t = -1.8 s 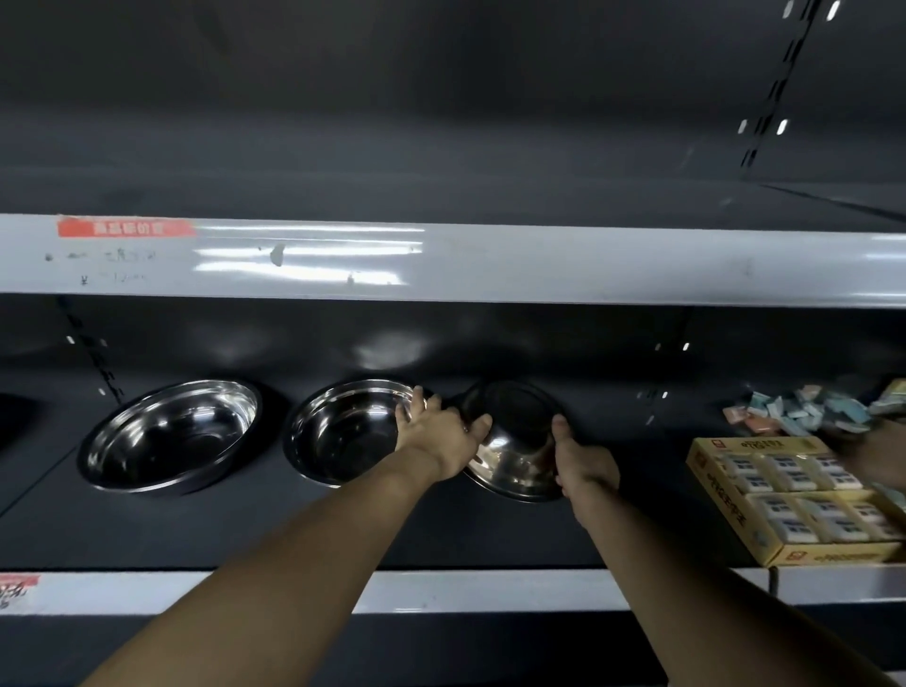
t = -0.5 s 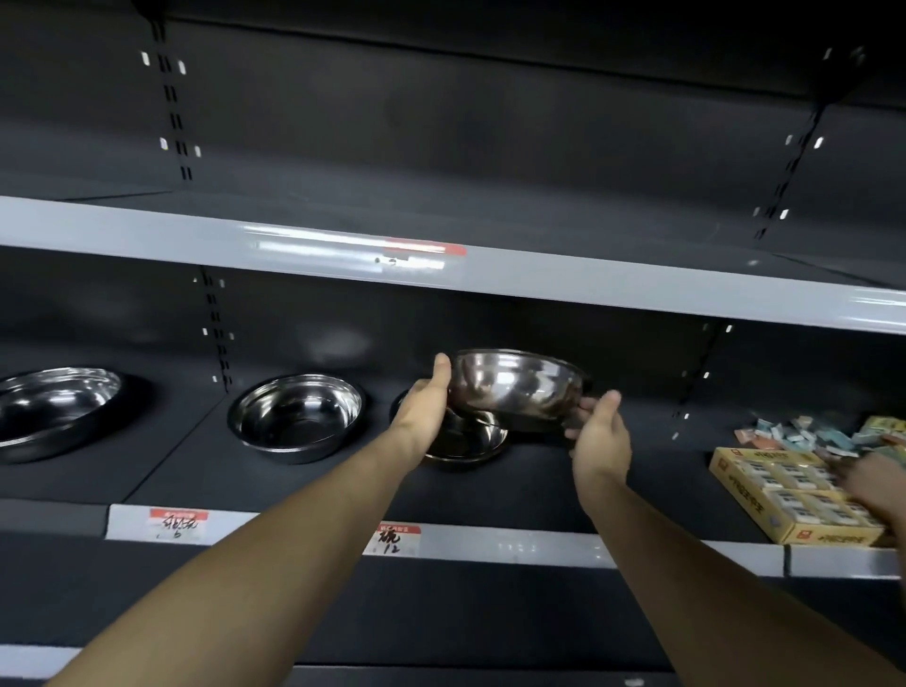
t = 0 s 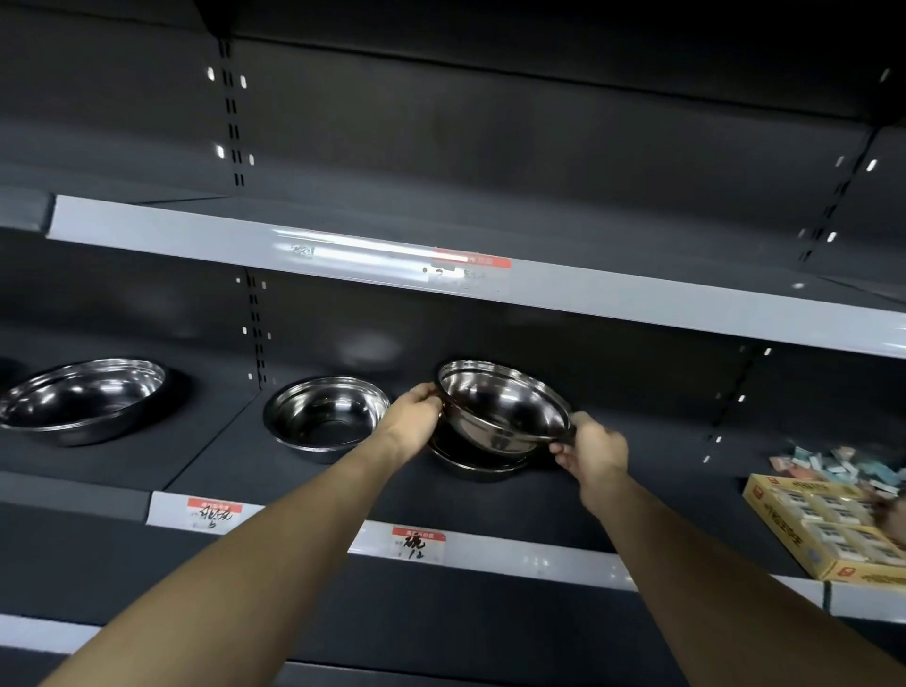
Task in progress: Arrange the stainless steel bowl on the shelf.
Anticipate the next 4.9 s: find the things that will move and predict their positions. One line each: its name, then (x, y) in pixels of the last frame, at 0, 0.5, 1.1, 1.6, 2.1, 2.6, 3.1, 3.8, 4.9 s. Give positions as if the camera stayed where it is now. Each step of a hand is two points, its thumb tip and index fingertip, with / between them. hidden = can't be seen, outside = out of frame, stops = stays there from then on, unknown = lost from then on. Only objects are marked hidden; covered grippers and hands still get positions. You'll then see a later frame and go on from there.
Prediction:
stainless steel bowl: (503, 407) (489, 420) (486, 430) (483, 433) (483, 433) (476, 436) (466, 458) (465, 472) (474, 473)
stainless steel bowl: (478, 455) (478, 455) (478, 455) (475, 471) (473, 470) (469, 472) (453, 500) (447, 520) hidden
left hand: (440, 401)/(454, 392) (378, 439)/(372, 418) (364, 451)/(361, 420) (393, 457)/(381, 438) (374, 468)/(365, 441) (379, 475)/(368, 451) (357, 478)/(357, 449) (334, 493)/(342, 458) (220, 487)/(225, 455)
right hand: (568, 416)/(560, 424) (537, 434)/(537, 435) (523, 453)/(531, 455) (521, 468)/(530, 473) (498, 454)/(521, 463) (497, 468)/(529, 454) (496, 491)/(518, 484) (508, 502)/(514, 483) (321, 457)/(325, 469)

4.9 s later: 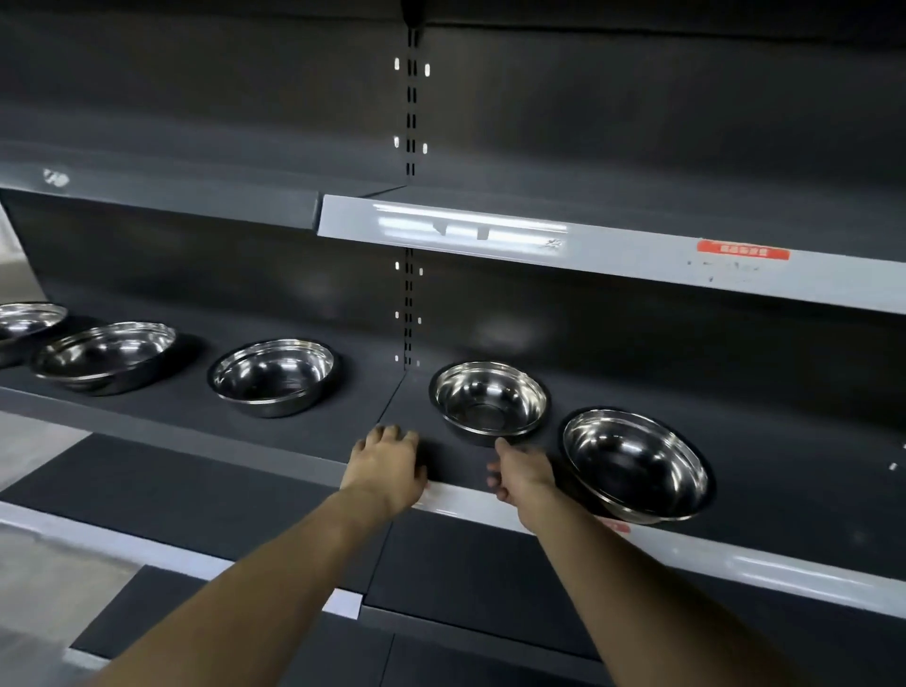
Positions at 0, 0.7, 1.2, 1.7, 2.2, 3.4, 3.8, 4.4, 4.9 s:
stainless steel bowl: (490, 401) (467, 403) (446, 421) (456, 431) (463, 432) (471, 434) stops
stainless steel bowl: (273, 375) (273, 375) (273, 375) (273, 375) (273, 375) (273, 375) (273, 375) (283, 384) (306, 402)
left hand: (423, 466)/(416, 435) (380, 435)/(388, 404) (388, 436)/(387, 404) (388, 442)/(389, 408) (392, 448)/(394, 416) (209, 441)/(208, 408) (182, 413)/(190, 382) (191, 407)/(206, 376) (210, 414)/(224, 385)
right hand: (499, 441)/(499, 452) (484, 440)/(500, 433) (475, 458)/(490, 454) (498, 463)/(504, 453) (510, 459)/(526, 454) (322, 411)/(330, 416) (279, 391)/(312, 402) (289, 411)/(309, 401) (318, 425)/(333, 416)

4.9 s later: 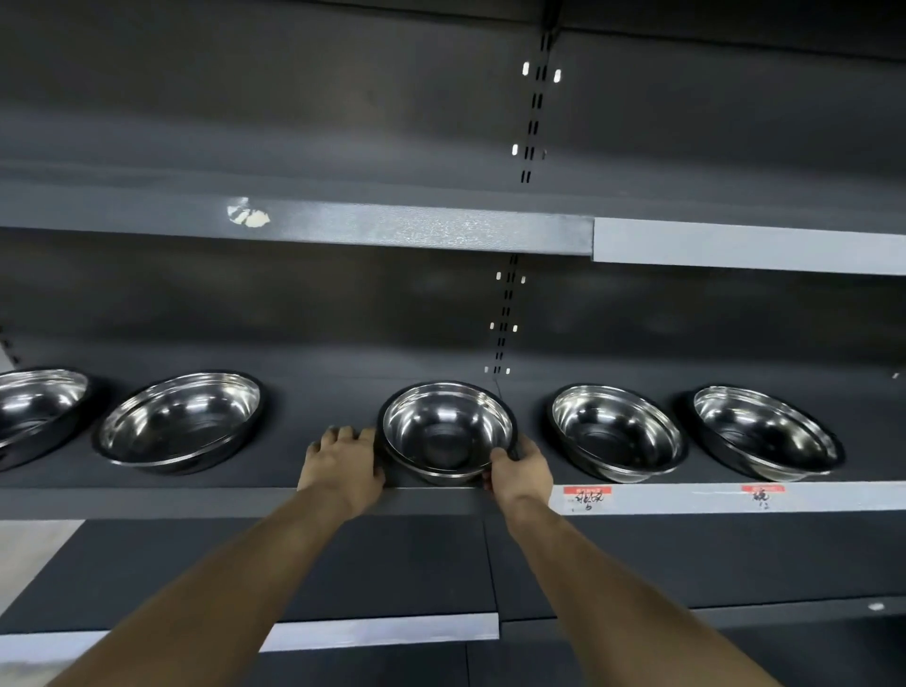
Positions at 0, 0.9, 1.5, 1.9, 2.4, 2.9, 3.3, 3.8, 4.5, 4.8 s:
stainless steel bowl: (180, 421) (180, 421) (180, 421) (180, 421) (206, 420) (259, 429) (268, 430) (262, 429) (250, 428) (250, 428)
stainless steel bowl: (37, 414) (37, 414) (37, 414) (37, 414) (37, 414) (37, 414) (37, 414) (37, 414) (37, 414) (17, 416)
left hand: (379, 465)/(370, 430) (378, 476)/(363, 445) (237, 488)/(216, 437) (109, 468)/(90, 412) (82, 463)/(74, 410) (146, 463)/(139, 412) (171, 464)/(164, 412) (155, 461)/(145, 411) outside outside
right hand: (495, 453)/(495, 440) (514, 423)/(533, 431) (362, 439)/(375, 432) (229, 430)/(271, 424) (224, 447)/(232, 439) (293, 449)/(292, 444) (307, 449)/(306, 439) (302, 416)/(337, 423) (54, 425)/(99, 424) outside/(33, 435)

